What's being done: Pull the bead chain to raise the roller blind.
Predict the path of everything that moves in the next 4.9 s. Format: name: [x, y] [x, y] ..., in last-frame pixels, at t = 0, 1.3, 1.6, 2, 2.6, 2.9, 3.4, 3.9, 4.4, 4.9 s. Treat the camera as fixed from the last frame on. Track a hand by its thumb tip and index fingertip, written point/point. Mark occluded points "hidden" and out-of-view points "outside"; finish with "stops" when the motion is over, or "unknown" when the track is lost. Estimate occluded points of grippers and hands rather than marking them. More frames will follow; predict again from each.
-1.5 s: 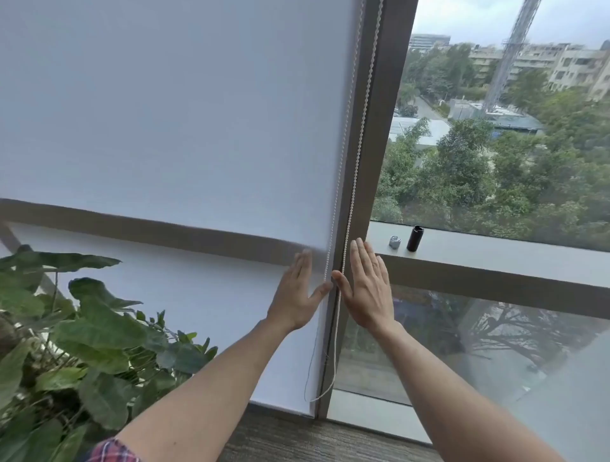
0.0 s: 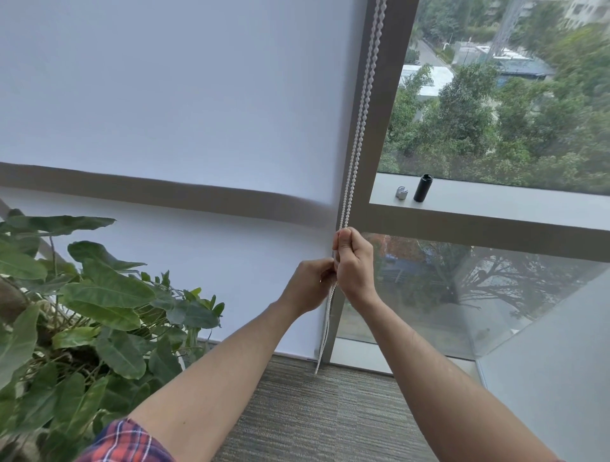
white bead chain: [344, 219] [355, 231] [347, 236] [352, 222] [345, 238] [356, 225] [348, 242] [355, 204] [359, 206] [356, 199]
white roller blind: [176, 167] [184, 173] [183, 171] [185, 173] [188, 169] [189, 167] [189, 168] [189, 167] [188, 167] [180, 160]
left hand: [332, 273]/[334, 283] [348, 241]/[350, 266] [337, 275]/[346, 293] [340, 289]/[345, 306] [329, 259]/[344, 255] [351, 233]/[371, 245] [344, 261]/[352, 279] [344, 277]/[354, 293] [330, 265]/[348, 272] [345, 178]/[376, 184]
right hand: [342, 228]/[335, 249] [322, 311]/[318, 318] [348, 254]/[333, 255] [354, 227]/[341, 250] [339, 281]/[331, 293] [339, 297]/[338, 315] [350, 274]/[331, 276] [358, 206]/[342, 229] [361, 209]/[350, 234] [355, 216]/[341, 237]

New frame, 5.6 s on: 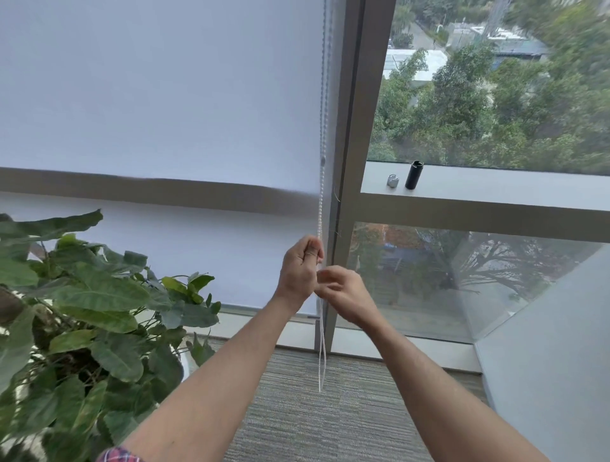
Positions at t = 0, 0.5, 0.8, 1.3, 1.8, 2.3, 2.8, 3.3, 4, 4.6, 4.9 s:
white bead chain: [320, 219] [338, 203] [340, 217] [333, 213] [325, 216] [333, 203] [331, 216] [327, 208] [331, 200] [331, 218] [332, 205]
white roller blind: [167, 152] [172, 150] [171, 150] [167, 142] [166, 140] [171, 136] [166, 135] [164, 127] [164, 118] [166, 115] [165, 109]
left hand: [314, 241]/[320, 258] [333, 277]/[337, 293] [334, 293]/[339, 311] [329, 229]/[348, 240] [320, 249]/[332, 268] [327, 283]/[335, 302] [311, 277]/[320, 269] [321, 219]/[336, 234] [320, 293]/[327, 307] [312, 274]/[326, 267] [328, 215]/[349, 222]
right hand: [317, 285]/[312, 284] [338, 207]/[326, 231] [338, 235]/[331, 259] [326, 284]/[324, 299] [344, 253]/[328, 254] [328, 214]/[317, 237] [326, 240]/[319, 263] [315, 266]/[313, 284] [331, 200]/[309, 212] [327, 253]/[320, 269] [326, 261]/[324, 278]

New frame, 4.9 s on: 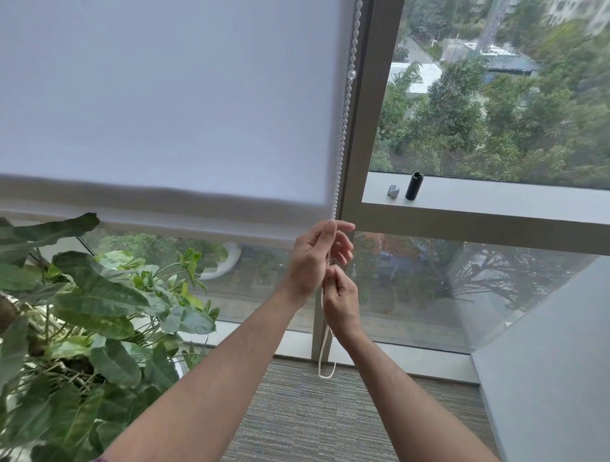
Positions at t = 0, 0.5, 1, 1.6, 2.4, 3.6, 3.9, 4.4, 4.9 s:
white bead chain: [335, 214] [335, 205] [345, 174] [338, 173] [339, 154] [338, 47] [333, 56] [320, 58] [322, 22]
white roller blind: [172, 118] [172, 102] [167, 79] [156, 50] outside outside outside outside outside
left hand: [330, 224]/[351, 231] [331, 221]/[337, 246] [333, 270]/[336, 295] [332, 144]/[361, 152] [329, 204]/[343, 221] [332, 92]/[341, 125] [324, 157]/[334, 186] [272, 62]/[310, 72] outside/[347, 4]
right hand: [327, 270]/[325, 287] [343, 226]/[324, 227] [342, 160]/[328, 184] [328, 222]/[321, 244] [361, 7]/[331, 50] outside outside [310, 132]/[289, 154] [323, 160]/[284, 190]

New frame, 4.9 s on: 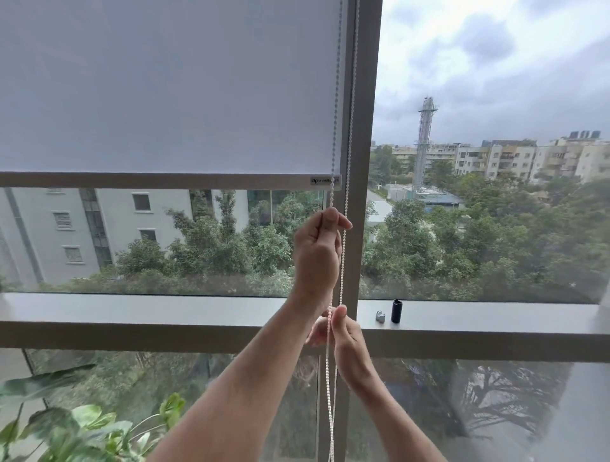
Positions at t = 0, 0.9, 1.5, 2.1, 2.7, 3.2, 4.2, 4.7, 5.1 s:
white bead chain: [335, 233] [356, 265] [363, 265] [364, 225] [375, 155] [391, 139] [402, 75] [415, 37] outside
white roller blind: [172, 93] [184, 73] [208, 56] outside outside outside outside outside hidden
left hand: [329, 214]/[349, 228] [348, 315]/[365, 331] [356, 231]/[380, 243] [358, 269]/[375, 291] [327, 150]/[358, 167] [389, 58]/[417, 89] [328, 66]/[375, 96] outside [415, 1]/[449, 35]
right hand: [336, 304]/[306, 328] [358, 202]/[348, 235] [355, 289]/[352, 316] [381, 157]/[350, 164] [371, 159]/[358, 178] [398, 161]/[362, 191] outside/[398, 18] [399, 97]/[382, 129] outside

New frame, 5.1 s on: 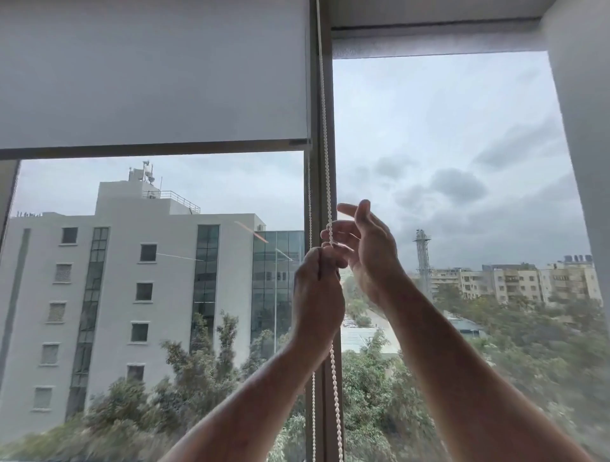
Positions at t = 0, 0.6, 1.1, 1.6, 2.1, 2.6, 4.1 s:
white bead chain: [331, 233] [321, 226] [324, 217] [332, 189] [332, 191] [311, 193] [322, 183]
white roller blind: [154, 76] [158, 57] [135, 20] [127, 4] outside outside outside
left hand: [326, 250]/[346, 268] [294, 271]/[317, 286] [324, 161]/[351, 177] [334, 193]/[362, 210] [332, 233]/[358, 269] [312, 115]/[326, 143] [297, 143]/[314, 166]
right hand: [361, 203]/[334, 210] [323, 204]/[310, 194] [320, 262]/[310, 283] [362, 159]/[328, 181] [338, 155]/[318, 156] [316, 223]/[301, 241] [321, 230]/[312, 243]

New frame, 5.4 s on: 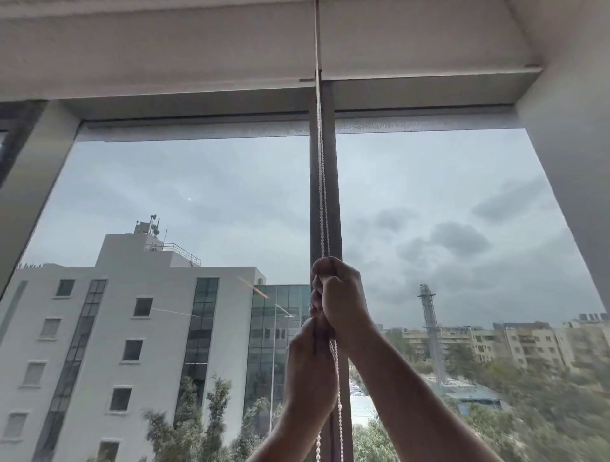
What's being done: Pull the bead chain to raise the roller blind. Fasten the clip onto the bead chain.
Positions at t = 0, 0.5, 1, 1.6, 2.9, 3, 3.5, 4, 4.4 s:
white bead chain: [324, 243] [318, 300] [320, 375] outside outside outside outside outside outside
white roller blind: [160, 48] [190, 101] hidden hidden hidden hidden hidden hidden hidden
left hand: [323, 316]/[337, 346] [321, 371]/[345, 379] [324, 449]/outside outside outside outside outside outside outside
right hand: [325, 288]/[309, 278] [312, 331]/[300, 331] [317, 404]/[312, 399] outside outside outside outside outside outside

